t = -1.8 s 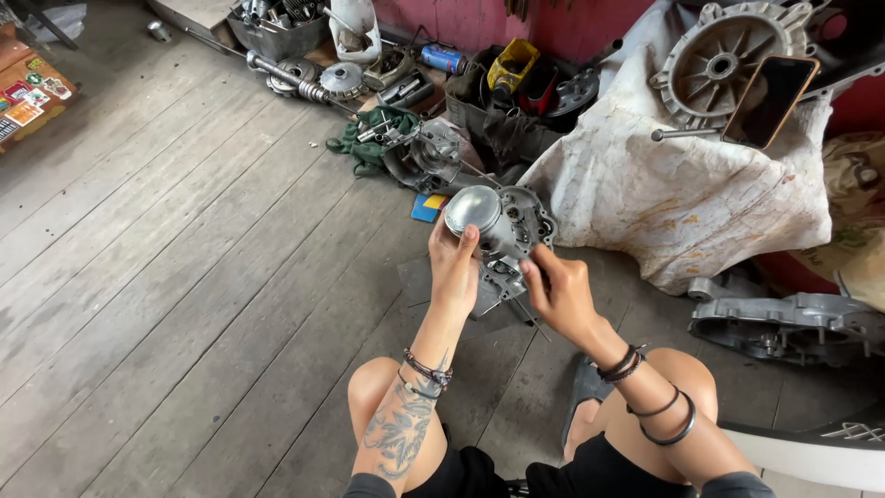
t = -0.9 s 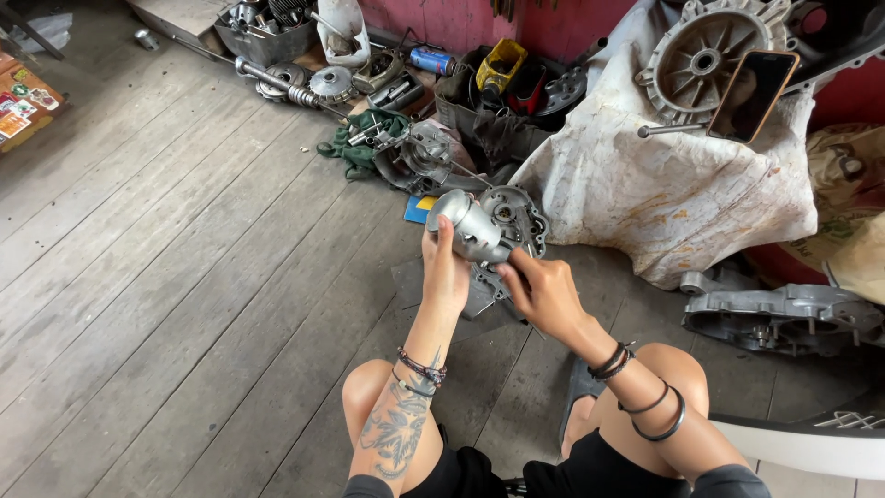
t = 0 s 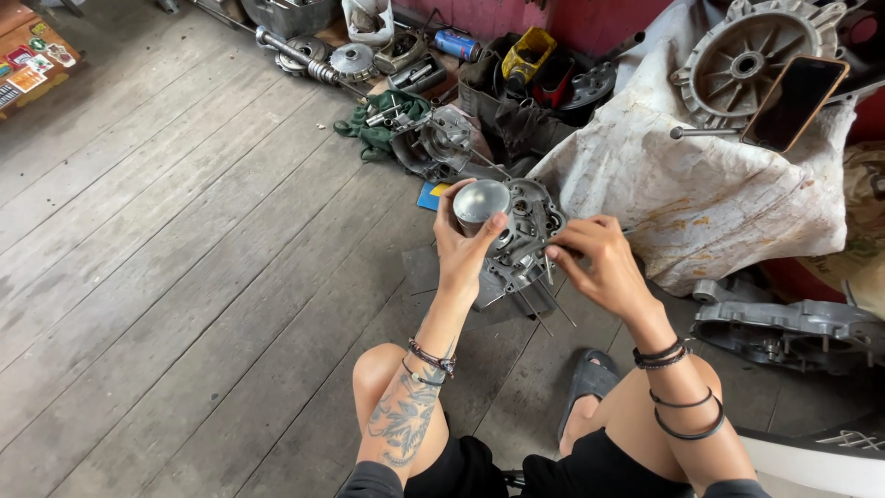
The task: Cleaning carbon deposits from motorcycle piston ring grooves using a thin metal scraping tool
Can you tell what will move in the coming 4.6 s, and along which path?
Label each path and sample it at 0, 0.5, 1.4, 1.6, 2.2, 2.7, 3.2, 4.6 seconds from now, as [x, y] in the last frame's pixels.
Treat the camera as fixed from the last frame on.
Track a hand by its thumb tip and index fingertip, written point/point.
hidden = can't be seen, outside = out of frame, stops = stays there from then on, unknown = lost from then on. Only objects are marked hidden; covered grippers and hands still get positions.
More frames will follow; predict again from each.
silver motorcycle piston: [483, 210] [502, 213] [502, 216] [503, 214] [505, 217] [503, 217] [500, 217] [485, 223]
thin metal scraping tool: [560, 246] [573, 249] [578, 242] [562, 254] [569, 249] [575, 249] [577, 237] [557, 250]
left hand: [513, 215]/[478, 180] [537, 225]/[498, 185] [532, 222]/[499, 186] [533, 222]/[501, 189] [533, 222]/[503, 190] [531, 220]/[504, 191] [521, 217]/[501, 190] [488, 208]/[483, 190]
right hand: [548, 250]/[551, 251] [555, 253]/[564, 248] [559, 249]/[570, 244] [542, 265]/[551, 258] [548, 257]/[558, 249] [550, 250]/[561, 245] [567, 236]/[568, 237] [545, 253]/[549, 252]

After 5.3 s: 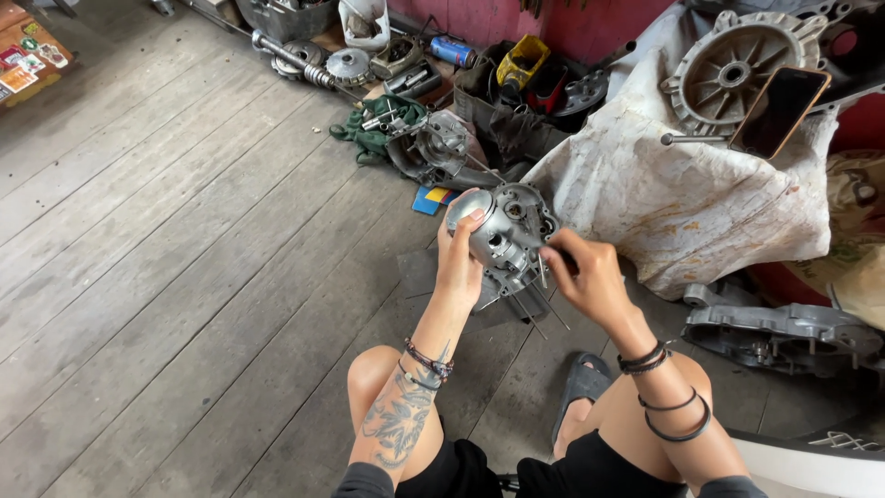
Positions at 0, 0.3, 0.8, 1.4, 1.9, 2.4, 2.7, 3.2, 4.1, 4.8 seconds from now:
silver motorcycle piston: [480, 225] [478, 227] [484, 222] [464, 219] [490, 206] [497, 216] [493, 225] [498, 226] [501, 221] [503, 220]
thin metal scraping tool: [550, 250] [551, 250] [544, 263] [557, 242] [569, 243] [565, 239] [557, 253] stops
left hand: [483, 210]/[481, 192] [480, 211]/[478, 192] [484, 202]/[477, 189] [425, 196]/[477, 199] [475, 207]/[491, 199] [475, 208]/[496, 207] [459, 206]/[485, 216] [457, 209]/[481, 224] [465, 211]/[482, 219] [467, 211]/[485, 222]
right hand: [542, 253]/[546, 255] [541, 255]/[544, 254] [529, 264]/[534, 262] [553, 244]/[559, 249] [566, 244]/[568, 246] [563, 241]/[561, 250] [554, 259]/[553, 268] [552, 264]/[551, 273] [559, 257]/[560, 265] [550, 259]/[553, 270]

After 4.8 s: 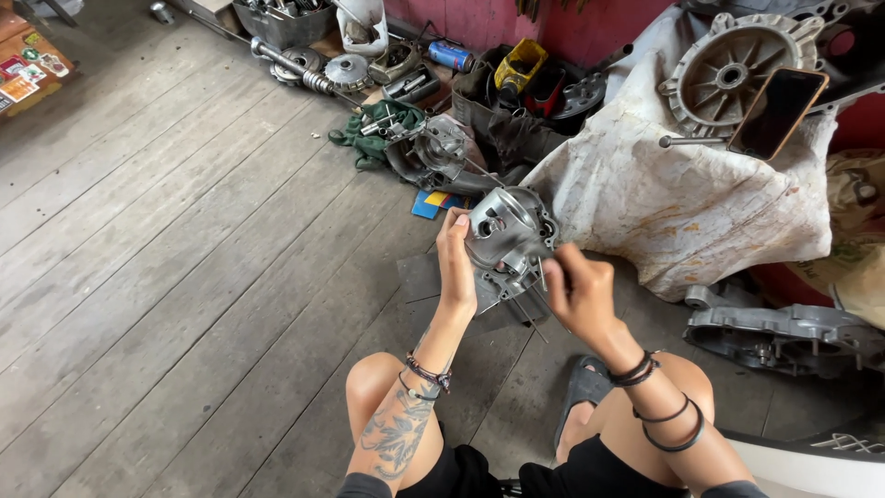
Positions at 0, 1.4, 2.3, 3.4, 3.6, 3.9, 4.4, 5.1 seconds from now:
thin metal scraping tool: [550, 255] [536, 258] [548, 246] [538, 260] [541, 257] [527, 266] [555, 252] [550, 250]
left hand: [464, 217]/[483, 227] [472, 215]/[480, 223] [477, 213]/[485, 218] [474, 217]/[481, 221] [476, 218]/[481, 221] [481, 219]/[483, 220] [491, 221]/[491, 218] [493, 217]/[489, 218]
right hand: [548, 263]/[551, 274] [538, 265]/[543, 276] [554, 255]/[554, 267] [540, 265]/[542, 282] [544, 263]/[545, 280] [527, 274]/[535, 293] [556, 258]/[560, 275] [549, 255]/[553, 278]

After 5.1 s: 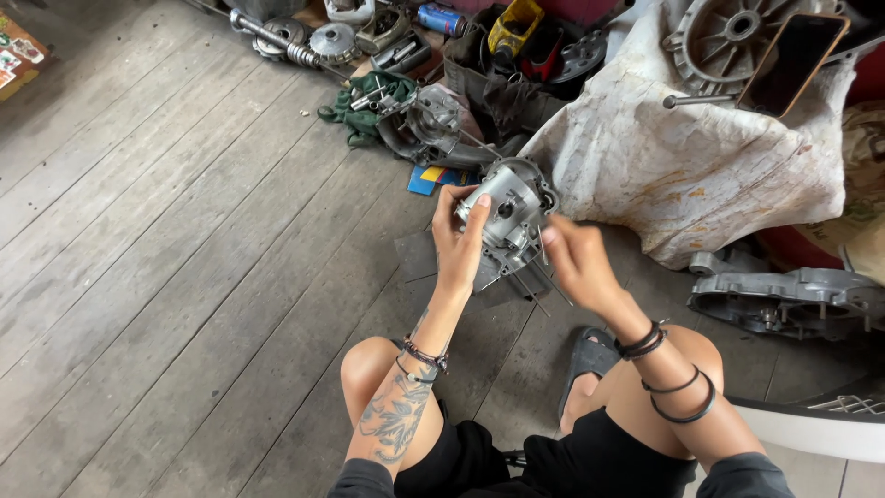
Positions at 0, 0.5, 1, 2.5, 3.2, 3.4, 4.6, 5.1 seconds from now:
thin metal scraping tool: [546, 225] [522, 248] [562, 210] [567, 222] [568, 224] [574, 215] [568, 223] [574, 217]
left hand: [484, 193]/[481, 194] [490, 193]/[487, 172] [504, 204]/[488, 183] [510, 211]/[491, 175] [514, 227]/[494, 184] [514, 225]/[492, 178] [527, 230]/[489, 170] [519, 223]/[490, 171]
right hand: [546, 231]/[550, 254] [521, 251]/[533, 270] [568, 214]/[568, 243] [551, 223]/[558, 224] [555, 230]/[564, 227] [563, 218]/[568, 220] [557, 231]/[565, 225] [563, 221]/[571, 219]

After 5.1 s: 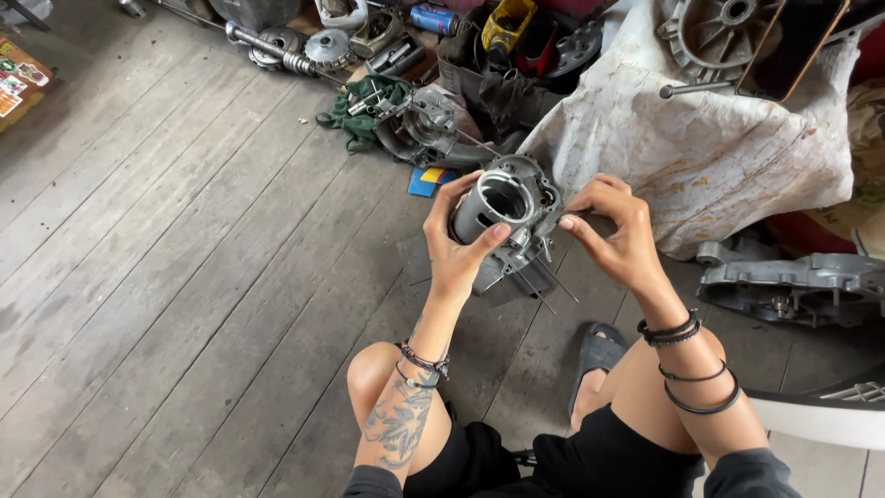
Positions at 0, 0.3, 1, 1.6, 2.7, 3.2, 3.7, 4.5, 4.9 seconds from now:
thin metal scraping tool: [570, 214] [569, 220] [556, 237] [559, 230] [569, 214] [563, 227] [567, 226] [565, 226] [560, 226]
left hand: [512, 225]/[480, 173] [496, 225]/[493, 184] [505, 226]/[501, 189] [504, 218]/[494, 180] [508, 219]/[492, 186] [512, 225]/[485, 181] stops
right hand: [558, 220]/[567, 217] [558, 229]/[565, 224] [545, 246]/[554, 237] [546, 236]/[555, 229] [560, 223]/[568, 217] [552, 234]/[562, 227] [553, 232]/[561, 226] stops

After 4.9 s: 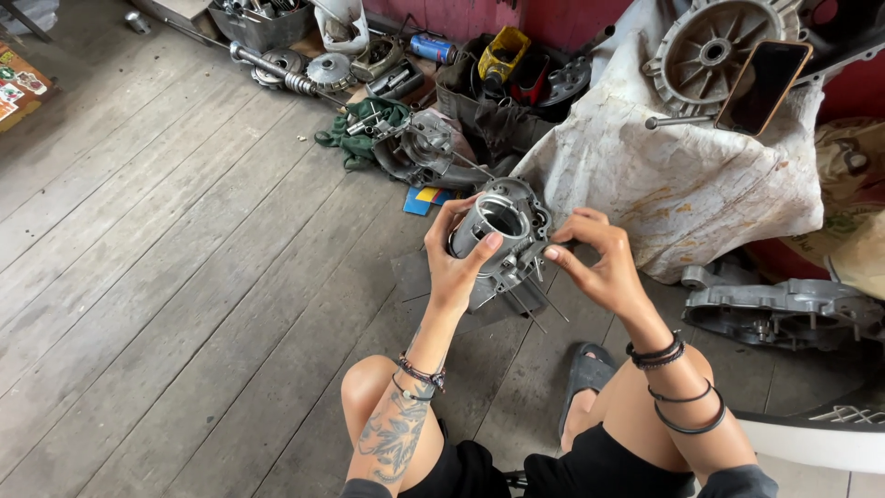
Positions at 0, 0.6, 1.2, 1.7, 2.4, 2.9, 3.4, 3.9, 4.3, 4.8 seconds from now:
thin metal scraping tool: [556, 245] [539, 260] [533, 265] [546, 253] [540, 259] [544, 255] [554, 246] [557, 250] [555, 243] [551, 250]
left hand: [503, 232]/[484, 202] [493, 229]/[479, 202] [494, 229]/[478, 207] [502, 228]/[478, 203] [502, 225]/[479, 204] [496, 220]/[477, 209] [500, 222]/[479, 209] [492, 219]/[481, 208] stops
right hand: [544, 250]/[552, 248] [524, 269]/[528, 263] [519, 273]/[526, 264] [533, 260]/[544, 250] [520, 268]/[534, 259] [530, 262]/[540, 252] [540, 251]/[552, 242] [539, 252]/[545, 252] [544, 243]/[548, 247] [544, 250]/[550, 254]

